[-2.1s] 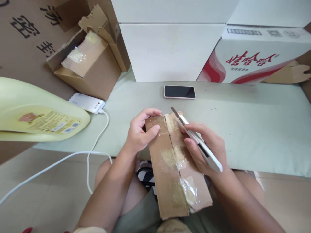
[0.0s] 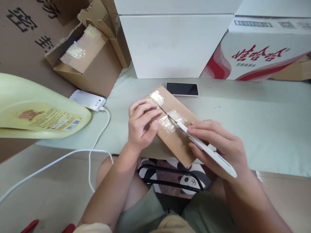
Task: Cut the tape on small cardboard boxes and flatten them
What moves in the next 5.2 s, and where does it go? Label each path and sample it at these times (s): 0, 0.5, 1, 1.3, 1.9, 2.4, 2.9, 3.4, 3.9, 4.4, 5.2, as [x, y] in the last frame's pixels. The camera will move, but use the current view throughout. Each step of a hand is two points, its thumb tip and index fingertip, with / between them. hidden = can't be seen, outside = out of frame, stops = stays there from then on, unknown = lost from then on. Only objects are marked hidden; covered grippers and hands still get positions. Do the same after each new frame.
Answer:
small taped cardboard box: [171, 126] [171, 126] [175, 126] [177, 126] [175, 125] [177, 124] [176, 124] [178, 125] [179, 126] [180, 126] [177, 126]
white utility knife: [204, 148] [201, 145] [215, 151] [259, 163] [249, 170] [250, 173] [249, 173] [268, 185] [292, 197] outside [229, 123]
right hand: [188, 141]/[184, 136] [187, 141]/[182, 134] [193, 143]/[189, 137] [222, 149]/[218, 148] [217, 156]/[212, 155] [219, 157]/[215, 156] [220, 157]/[218, 157] [229, 163]/[229, 167] [243, 169]/[243, 178] [266, 139]/[262, 142] [207, 146]/[202, 125]

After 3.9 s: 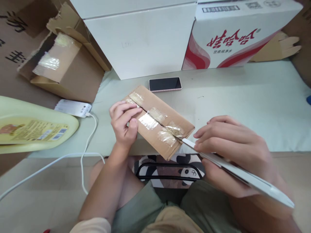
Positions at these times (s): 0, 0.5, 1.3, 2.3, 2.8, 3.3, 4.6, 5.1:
small taped cardboard box: [156, 121] [157, 121] [154, 122] [155, 111] [157, 106] [156, 104] [157, 117] [168, 153]
white utility knife: [233, 171] [273, 142] [198, 109] stops
right hand: [207, 153]/[203, 161] [230, 122]/[225, 125] [184, 137]/[178, 117] [186, 133]/[183, 120] [198, 112]/[191, 108] [181, 122]/[192, 100] [208, 102]/[201, 108] [185, 122]/[186, 120]

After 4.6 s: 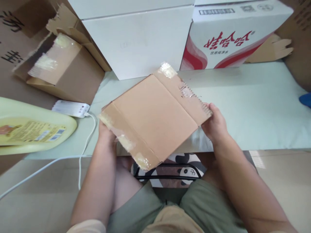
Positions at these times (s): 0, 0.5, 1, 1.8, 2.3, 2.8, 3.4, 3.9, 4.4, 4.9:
small taped cardboard box: [155, 116] [167, 153] [145, 108] [158, 103] outside [295, 67] [276, 50] [272, 55] [269, 48] [259, 52]
right hand: [206, 102]/[199, 108] [184, 121]/[185, 119] [199, 110]/[193, 111] [194, 121]/[194, 122] [306, 118]/outside unknown

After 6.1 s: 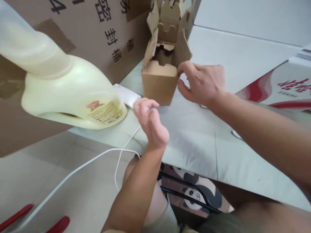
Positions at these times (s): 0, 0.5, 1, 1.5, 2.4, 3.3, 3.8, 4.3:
small taped cardboard box: [163, 72] [250, 137] [271, 143] [278, 149] [299, 150] [273, 141] [281, 149] [264, 150]
left hand: [151, 107]/[158, 110] [201, 112]/[194, 100] [219, 126]/[207, 134] [215, 144]/[209, 131] [229, 125]/[207, 118] [212, 121]/[192, 105] [197, 132]/[211, 116] [211, 124]/[206, 117]
right hand: [180, 80]/[179, 76] [252, 156]/[247, 145] [270, 154]/[255, 141] [285, 164]/[269, 146] outside/[286, 151] [298, 160]/[284, 135] [270, 152]/[292, 135] [273, 159]/[262, 153]

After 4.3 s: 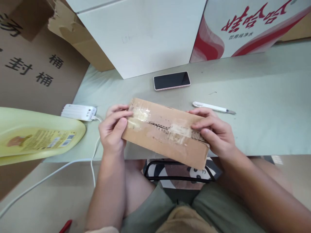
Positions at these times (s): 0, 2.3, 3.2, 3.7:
white utility knife: [213, 107] [213, 107] [207, 106] [247, 156]
small taped cardboard box: [166, 132] [170, 115] [159, 107] [156, 108]
left hand: [127, 120]/[127, 113] [141, 112]/[136, 107] [148, 124]/[154, 109] [149, 127]/[155, 112]
right hand: [200, 131]/[192, 128] [193, 128]/[186, 102] [210, 111]/[207, 109] [197, 143]/[200, 145]

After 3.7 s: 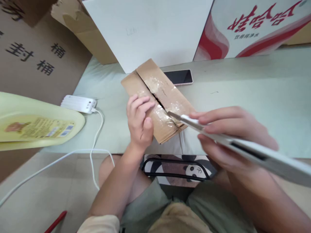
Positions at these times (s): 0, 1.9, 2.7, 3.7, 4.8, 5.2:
white utility knife: [245, 149] [275, 128] [204, 137] [270, 140] [245, 125] [240, 124]
small taped cardboard box: [158, 102] [160, 103] [161, 105] [180, 102] [183, 105] [175, 104]
left hand: [149, 120]/[156, 106] [148, 121]/[154, 106] [156, 127]/[166, 118] [141, 118]/[146, 101] [148, 111]/[149, 103] [149, 115]/[136, 97]
right hand: [197, 137]/[200, 137] [233, 113]/[224, 106] [191, 133]/[182, 116] [211, 130]/[211, 99] [234, 118]/[224, 105] [233, 113]/[223, 103]

